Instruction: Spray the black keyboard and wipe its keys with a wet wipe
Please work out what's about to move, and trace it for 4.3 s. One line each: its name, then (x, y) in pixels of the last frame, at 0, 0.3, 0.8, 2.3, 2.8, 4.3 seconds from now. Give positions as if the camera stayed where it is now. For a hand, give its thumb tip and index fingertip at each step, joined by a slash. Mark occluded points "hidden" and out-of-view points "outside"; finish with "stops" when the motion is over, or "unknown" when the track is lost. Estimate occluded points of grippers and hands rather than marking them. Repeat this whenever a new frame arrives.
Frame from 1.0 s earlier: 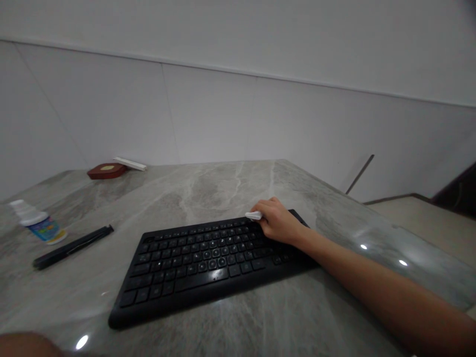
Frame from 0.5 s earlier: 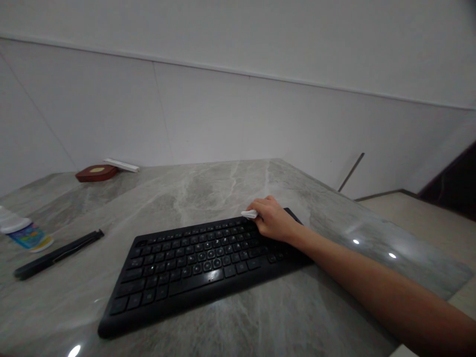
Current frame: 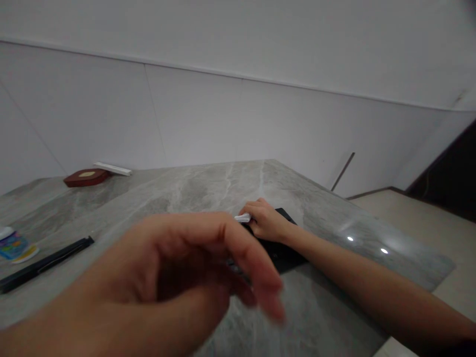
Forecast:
black keyboard: (283, 254) (283, 254) (208, 264) (208, 266) stops
left hand: (218, 270)/(239, 249) (232, 224)/(233, 212) (220, 221)/(226, 218) (216, 226)/(221, 230) stops

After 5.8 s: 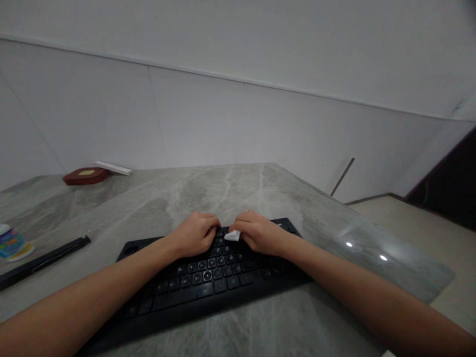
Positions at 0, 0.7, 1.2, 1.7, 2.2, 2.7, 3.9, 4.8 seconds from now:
white wet wipe: (233, 236) (235, 229) (234, 229) (234, 230) (233, 228) (236, 221) (241, 221) (242, 222)
right hand: (243, 230)/(229, 234) (243, 225)/(231, 228) (241, 228)/(228, 230) (241, 229)/(227, 230) (235, 230)/(229, 226) (238, 227)/(233, 227) (243, 227)/(242, 229) (244, 227)/(247, 232)

